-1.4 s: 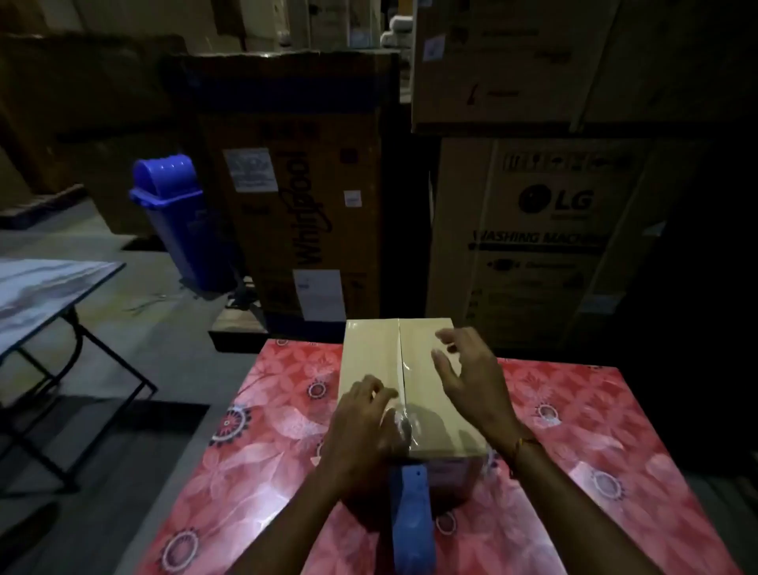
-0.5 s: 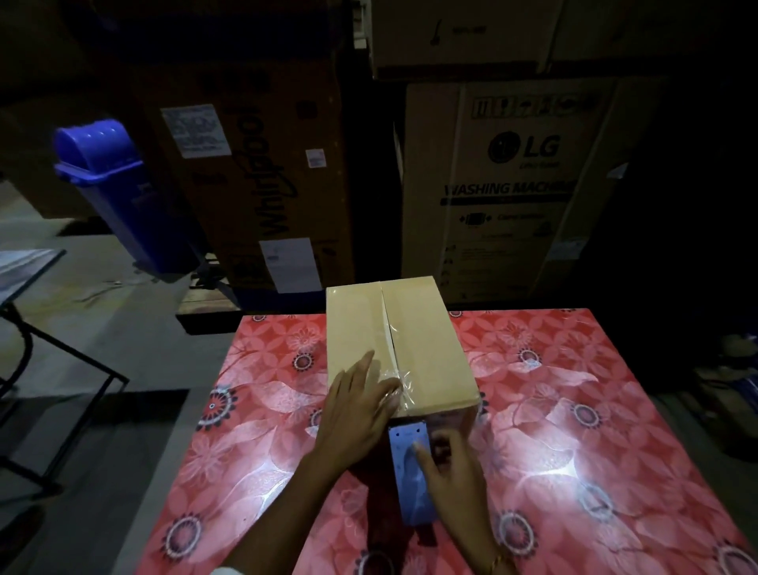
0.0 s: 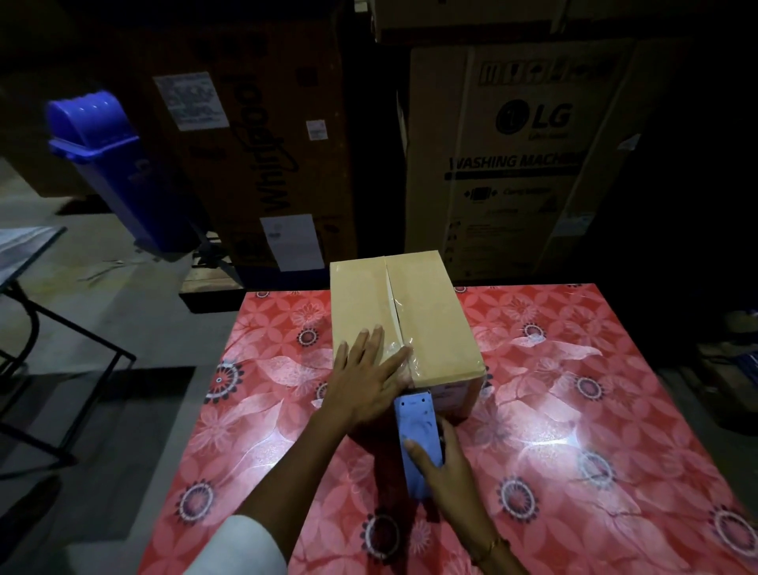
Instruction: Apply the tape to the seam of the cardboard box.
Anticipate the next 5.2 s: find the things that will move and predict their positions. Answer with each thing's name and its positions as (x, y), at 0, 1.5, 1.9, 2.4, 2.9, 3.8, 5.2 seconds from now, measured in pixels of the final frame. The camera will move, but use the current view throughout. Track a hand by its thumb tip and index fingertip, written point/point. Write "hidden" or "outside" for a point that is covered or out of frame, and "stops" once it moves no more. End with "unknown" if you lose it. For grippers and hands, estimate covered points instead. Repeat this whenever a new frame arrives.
blue tape dispenser with clear tape roll: (419, 443) (422, 458) (420, 457) (434, 492) (468, 501) (476, 492) (476, 492)
left hand: (404, 372)/(406, 343) (418, 393)/(407, 341) (417, 405)/(406, 342) (408, 413)/(404, 340) (413, 407)/(391, 335) (410, 391)/(379, 334) (411, 394)/(394, 348)
right hand: (406, 441)/(422, 415) (401, 459)/(422, 428) (396, 448)/(417, 435) (429, 453)/(419, 459) (460, 453)/(482, 486) (411, 385)/(433, 365) (414, 386)/(412, 344)

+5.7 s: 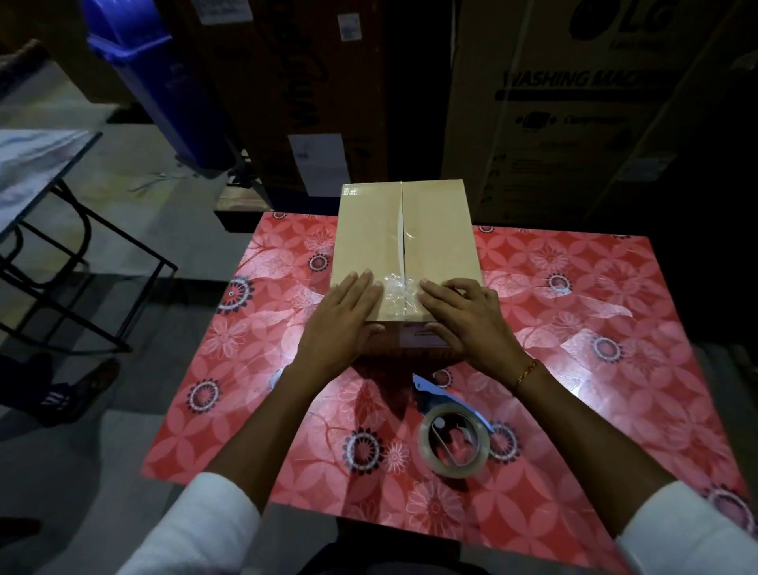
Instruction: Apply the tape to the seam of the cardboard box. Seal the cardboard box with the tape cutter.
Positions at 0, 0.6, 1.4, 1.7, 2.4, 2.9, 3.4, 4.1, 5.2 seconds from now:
blue tape dispenser with clear tape roll: (451, 429) (451, 428) (439, 371) (419, 332) (408, 303) (414, 295) (414, 293) (420, 294) (418, 286)
left hand: (379, 325)/(375, 285) (407, 405)/(409, 414) (404, 328)/(397, 322) (403, 290)/(424, 292) (413, 253)/(428, 271) (427, 245)/(433, 260) (430, 272)/(432, 261) (437, 272)/(433, 248) (409, 234)/(413, 236)
right hand: (429, 325)/(424, 295) (461, 425)/(449, 385) (449, 360)/(438, 342) (426, 329)/(414, 313) (422, 250)/(421, 241) (427, 241)/(425, 242) (426, 230)/(427, 232) (424, 219)/(425, 224) (434, 228)/(436, 236)

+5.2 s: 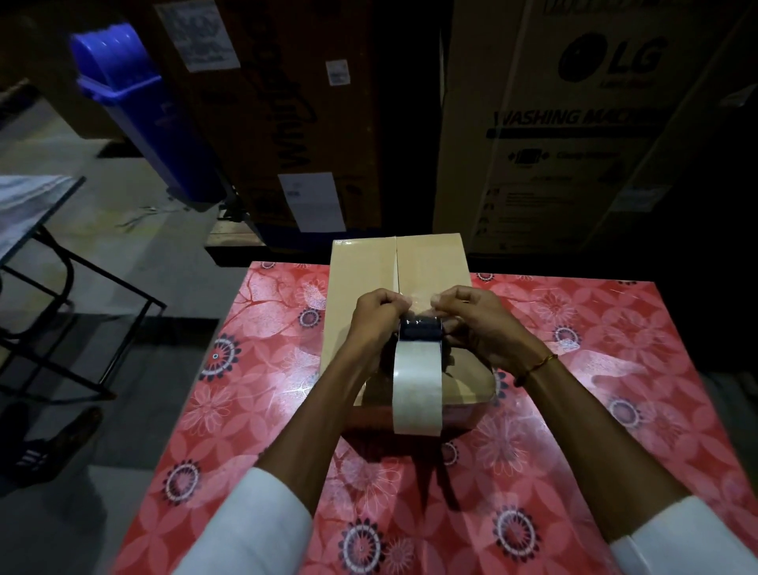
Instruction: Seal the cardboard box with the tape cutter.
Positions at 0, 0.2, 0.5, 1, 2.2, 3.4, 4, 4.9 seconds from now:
left hand: (405, 303)/(410, 306) (407, 302)/(409, 307) (405, 301)/(410, 312) (403, 306)/(403, 307) (400, 305)/(401, 306) (405, 289)/(410, 317) (414, 291)/(414, 315) (412, 302)/(411, 316)

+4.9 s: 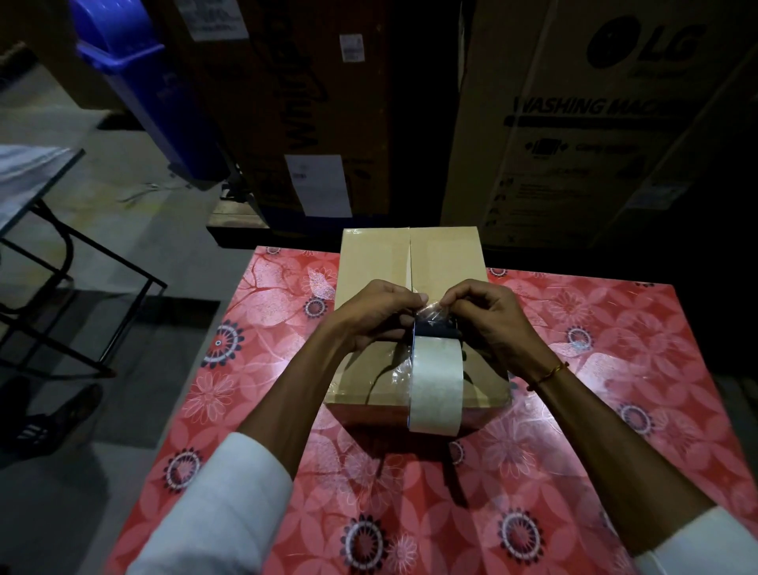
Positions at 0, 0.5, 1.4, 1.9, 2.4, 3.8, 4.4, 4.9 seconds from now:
blue tape dispenser with clear tape roll: (436, 372) (436, 373) (436, 371) (436, 371) (435, 371) (433, 371) (427, 379) (448, 407)
left hand: (427, 299)/(426, 314) (426, 302)/(425, 312) (422, 295)/(425, 309) (421, 293)/(427, 308) (441, 307)/(435, 316) (429, 314)/(429, 319) (416, 305)/(423, 303) (458, 316)/(468, 320)
right hand: (455, 304)/(443, 306) (454, 305)/(445, 308) (439, 288)/(435, 305) (440, 298)/(438, 312) (444, 298)/(439, 308) (460, 300)/(448, 290) (451, 343)/(447, 326) (484, 366)/(449, 355)

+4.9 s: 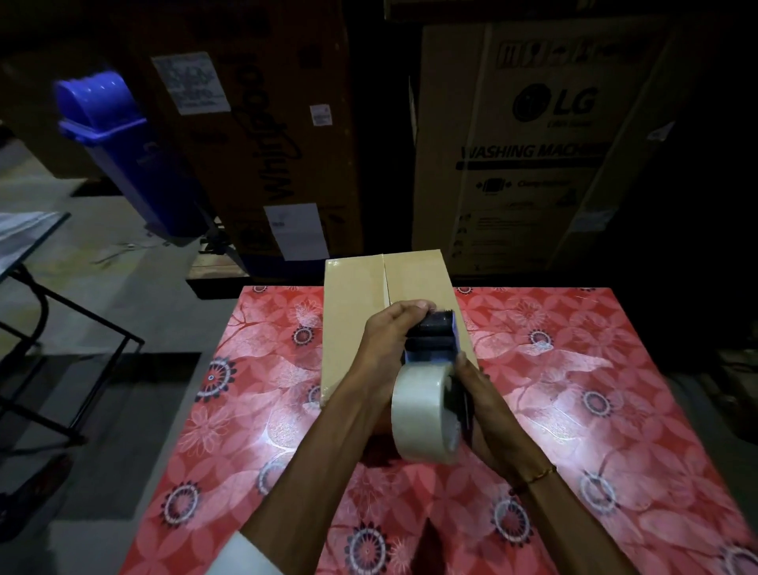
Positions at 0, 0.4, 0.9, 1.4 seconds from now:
blue tape dispenser with clear tape roll: (429, 389) (495, 412) (575, 472) (572, 476)
left hand: (428, 311)/(436, 312) (492, 326)/(472, 336) (557, 413)/(555, 406) (553, 432)/(553, 420)
right hand: (454, 350)/(426, 348) (521, 375)/(495, 387) (589, 435)/(572, 449) (588, 443)/(576, 457)

